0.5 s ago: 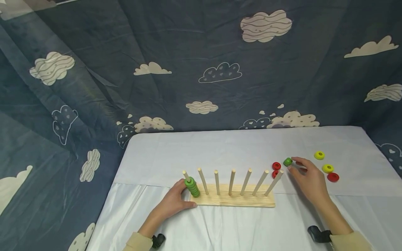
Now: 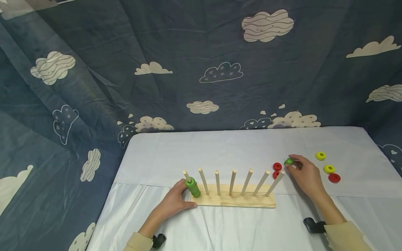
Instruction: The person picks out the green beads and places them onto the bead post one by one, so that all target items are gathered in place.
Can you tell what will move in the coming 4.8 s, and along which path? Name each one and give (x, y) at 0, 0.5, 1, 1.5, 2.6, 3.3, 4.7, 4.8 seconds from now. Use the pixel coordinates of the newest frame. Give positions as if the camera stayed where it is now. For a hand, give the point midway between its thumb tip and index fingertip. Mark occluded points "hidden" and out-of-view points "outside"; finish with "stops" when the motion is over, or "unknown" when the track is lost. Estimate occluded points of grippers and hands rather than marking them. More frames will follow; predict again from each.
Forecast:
green wooden bead: (289, 162) (289, 163) (292, 168) (296, 164) (283, 149) (270, 146) (225, 153) (222, 154)
right hand: (293, 161) (293, 163) (295, 167) (298, 162) (286, 151) (272, 149) (230, 156) (228, 157)

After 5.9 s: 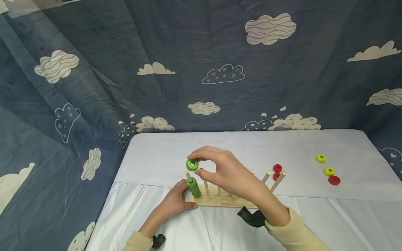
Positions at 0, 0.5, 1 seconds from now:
green wooden bead: (192, 165) (186, 170) (187, 175)
right hand: (199, 166) (193, 172) (193, 177)

